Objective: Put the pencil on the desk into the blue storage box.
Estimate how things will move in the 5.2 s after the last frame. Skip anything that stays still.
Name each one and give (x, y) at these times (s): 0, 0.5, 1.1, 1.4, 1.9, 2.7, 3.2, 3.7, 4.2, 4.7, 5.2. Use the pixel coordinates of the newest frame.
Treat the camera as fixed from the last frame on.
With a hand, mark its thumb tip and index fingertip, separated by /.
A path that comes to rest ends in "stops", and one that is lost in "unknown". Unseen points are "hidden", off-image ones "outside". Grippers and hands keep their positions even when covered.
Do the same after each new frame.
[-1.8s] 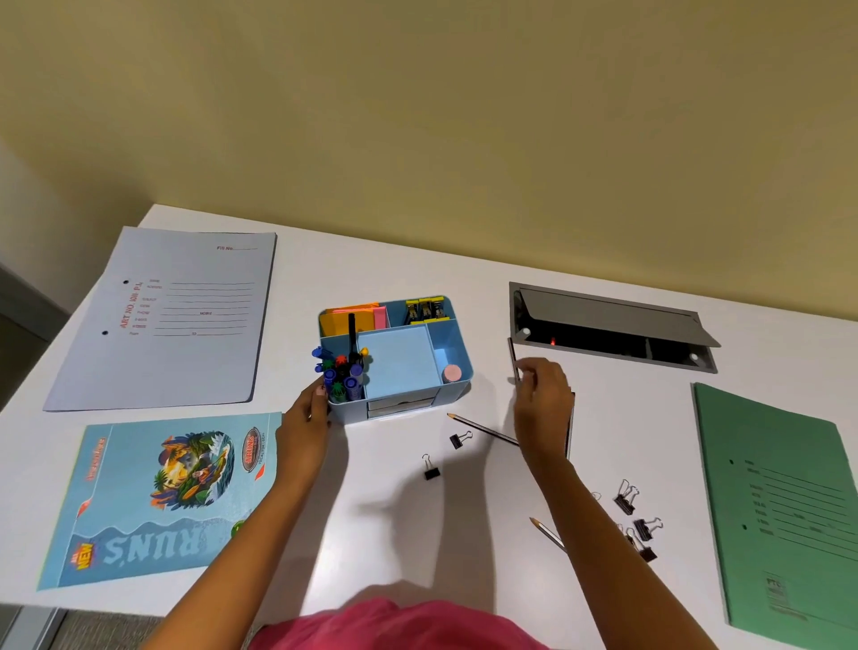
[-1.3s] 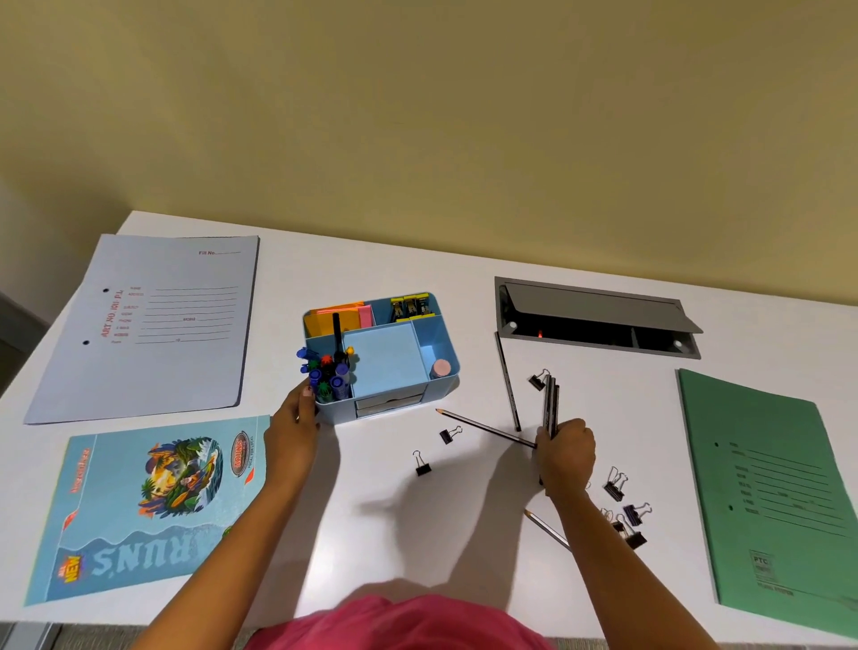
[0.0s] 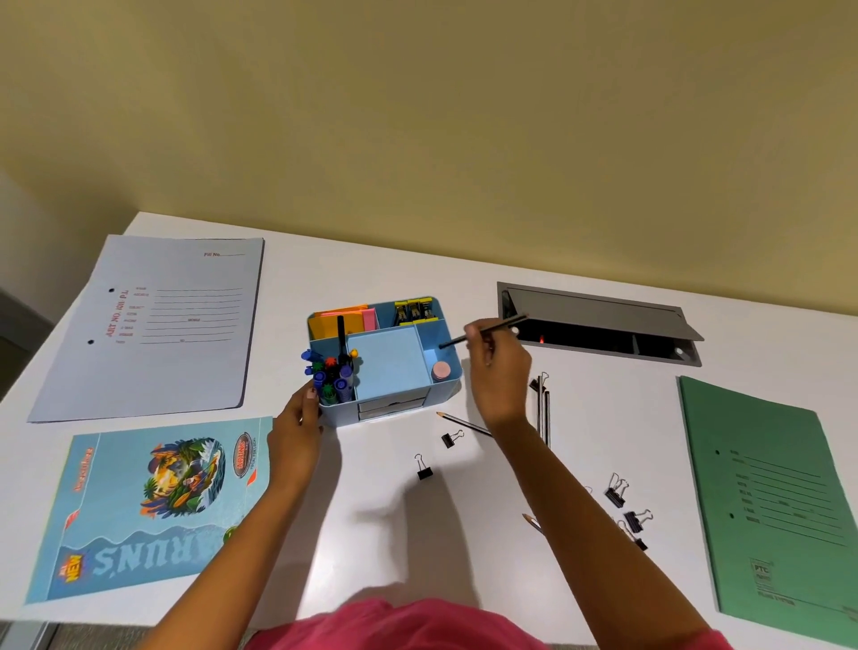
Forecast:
black pencil: (483, 330) (454, 367) stops
black pencil: (540, 406) (540, 406) (546, 410) (573, 365) (461, 339) (454, 374) stops
black pencil: (548, 423) (548, 423) (548, 423) (548, 423) (548, 423) (543, 431) (569, 359) (460, 347) (455, 371) stops
black pencil: (510, 382) (510, 382) (510, 382) (510, 382) (510, 382) (510, 382) (510, 382) (509, 382) (509, 382) (536, 353) (500, 346)
right hand: (477, 325)/(471, 330) (495, 338)/(489, 332) (546, 434)/(556, 439) (562, 383)/(562, 388) (456, 330)/(452, 336) (543, 430)/(560, 430) (548, 355)/(550, 362) (469, 341)/(466, 338) (513, 396)/(524, 399) (516, 403)/(522, 410) (465, 337)/(463, 338)

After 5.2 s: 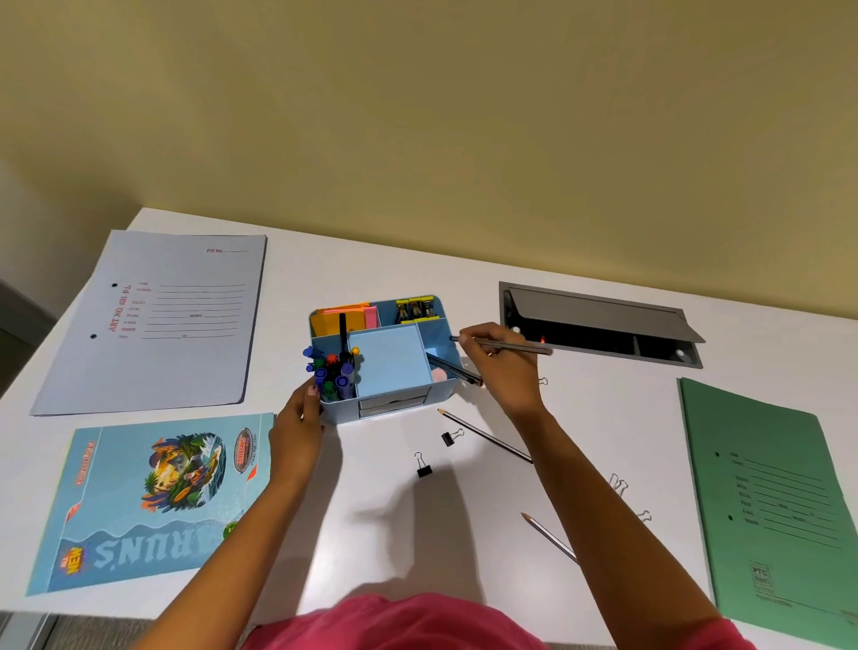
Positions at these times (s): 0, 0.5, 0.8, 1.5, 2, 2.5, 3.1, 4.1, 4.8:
black pencil: (501, 344) (456, 357) (456, 357) (456, 357) hidden hidden hidden hidden hidden
black pencil: (485, 436) (485, 436) (480, 432) (466, 432) (461, 345) (457, 360) (457, 360) (457, 360) hidden
black pencil: (551, 539) (551, 539) (551, 539) (551, 539) hidden hidden (545, 502) (487, 375) (446, 377)
right hand: (467, 336)/(464, 337) (500, 341)/(488, 348) (497, 424)/(499, 423) (452, 443)/(454, 444) (456, 344)/(456, 342) (488, 357)/(483, 342) (542, 494)/(545, 485) (509, 357)/(507, 354) (448, 376)/(446, 354)

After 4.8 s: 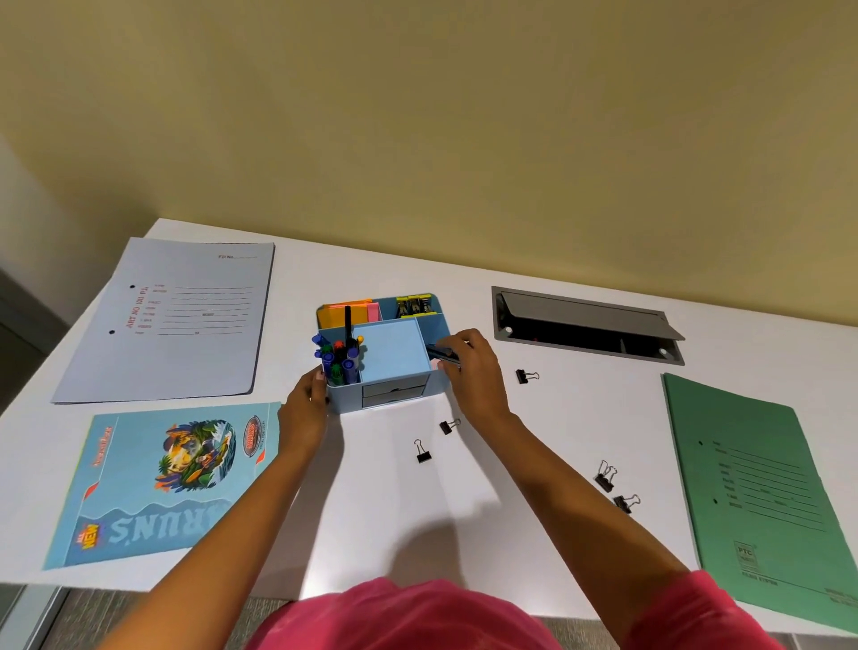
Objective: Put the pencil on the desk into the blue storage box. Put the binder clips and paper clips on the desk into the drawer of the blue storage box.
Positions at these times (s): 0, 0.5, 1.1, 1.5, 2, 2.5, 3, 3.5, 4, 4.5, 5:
clear plastic drawer: (395, 385) (395, 385) (395, 385) (395, 385) (395, 385) (398, 396) (402, 413) stops
black binder clip: (448, 426) (448, 426) (448, 426) (448, 426) (448, 426) (448, 426) (454, 431) (460, 436) (402, 416) stops
black binder clip: (422, 454) (422, 454) (422, 454) (422, 454) (422, 454) (422, 454) (422, 454) (422, 454) (422, 454) (422, 454) (455, 450)
left hand: (317, 370)/(324, 371) (317, 371)/(325, 370) (317, 373)/(325, 369) (319, 375)/(326, 369) (318, 413)/(330, 415) (361, 400)/(374, 410) (372, 420)/(378, 424) stops
right hand: (445, 364)/(443, 344) (464, 313)/(446, 315) (433, 311)/(432, 299) (445, 299)/(444, 288) (399, 408)/(396, 397) (389, 421)/(390, 405) (451, 448)/(439, 425) (474, 471)/(459, 455) (398, 447)/(398, 414) (435, 442)/(437, 432) (452, 455)/(454, 448)

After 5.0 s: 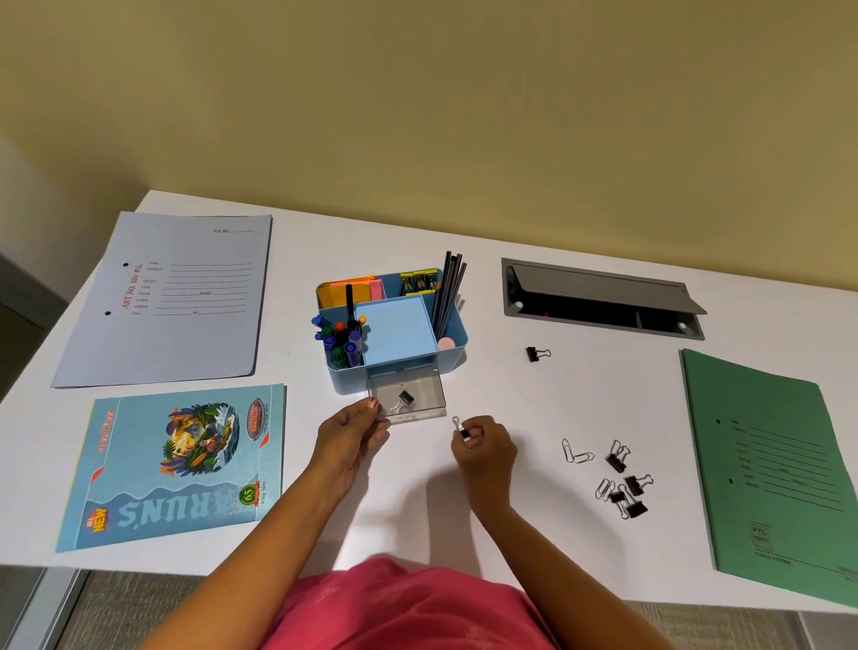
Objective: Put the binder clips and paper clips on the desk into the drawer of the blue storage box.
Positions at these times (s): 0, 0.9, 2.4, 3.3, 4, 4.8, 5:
black binder clip: (463, 432) (422, 398) stops
black binder clip: (635, 508) (635, 508) (432, 389) (427, 402) stops
black binder clip: (635, 484) (635, 484) (635, 484) (633, 478) (550, 413) (423, 381) (423, 381)
right hand: (459, 437)/(462, 431) (521, 416)/(518, 404) (441, 387)/(435, 376) (633, 492)/(624, 476) (551, 422)/(549, 408) (532, 422)/(527, 408) (596, 478)/(598, 464)

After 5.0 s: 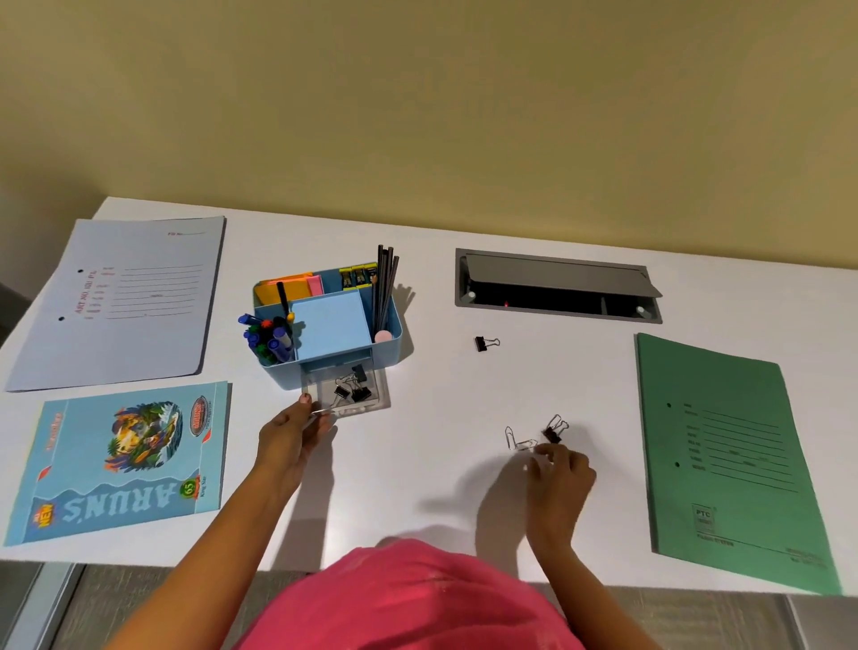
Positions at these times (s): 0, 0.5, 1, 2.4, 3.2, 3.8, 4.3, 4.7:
black binder clip: (554, 476) (548, 459) (359, 380) (316, 404) stops
black binder clip: (552, 433) (552, 433) (552, 433) (552, 426) (359, 379) (357, 370) (357, 370) hidden
black binder clip: (484, 343) (484, 343) (484, 343) (484, 343) (484, 343) (482, 342) (468, 365) (360, 368)
right hand: (535, 464)/(537, 451) (543, 468)/(545, 453) (362, 389)/(353, 367) (541, 434)/(555, 423) (360, 382)/(354, 365) (486, 368)/(474, 334) (479, 379)/(467, 373) (364, 370)/(358, 368)

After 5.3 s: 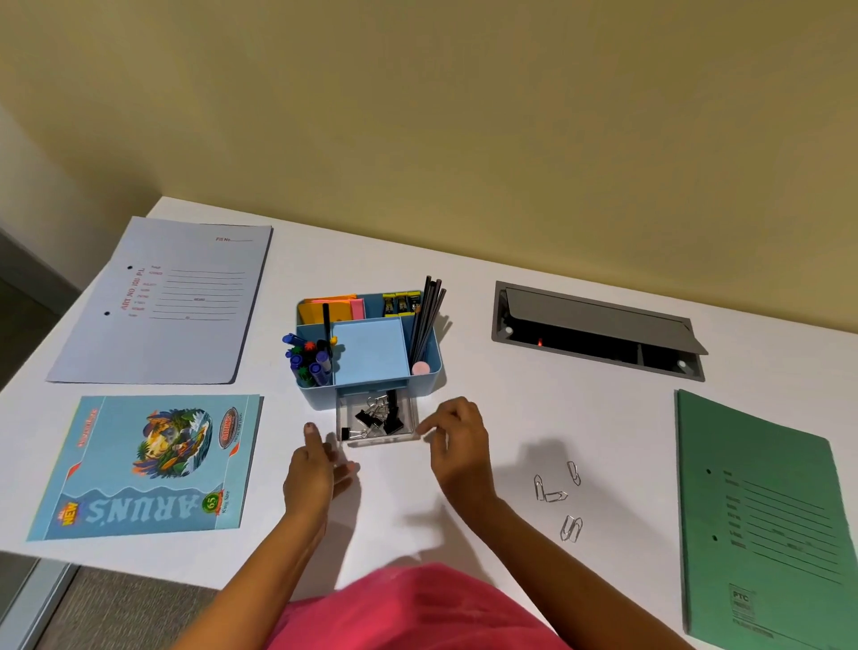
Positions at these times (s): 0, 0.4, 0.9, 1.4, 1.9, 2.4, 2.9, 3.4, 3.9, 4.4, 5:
clear plastic drawer: (377, 417) (375, 408) (371, 391) stops
clear plastic drawer: hidden hidden hidden (368, 403) (378, 430) stops
silver paper clip: (571, 528) (571, 528) (571, 528) (571, 528) (571, 528) (546, 515) (525, 503) (523, 493) (452, 456) (376, 442) (376, 442)
left hand: (312, 424)/(343, 446) (309, 410)/(364, 430) (340, 393)/(366, 399) (314, 413)/(345, 427) (349, 445)/(346, 437) (346, 455)/(346, 445) stops
right hand: (444, 428)/(420, 431) (406, 444)/(394, 423) (388, 430)/(380, 387) (392, 423)/(376, 386) (397, 467)/(383, 442) (567, 509)/(566, 505) (527, 509)/(520, 504) (523, 507)/(530, 494) (452, 459)/(453, 462) (448, 440)/(435, 432) (524, 502)/(522, 506)

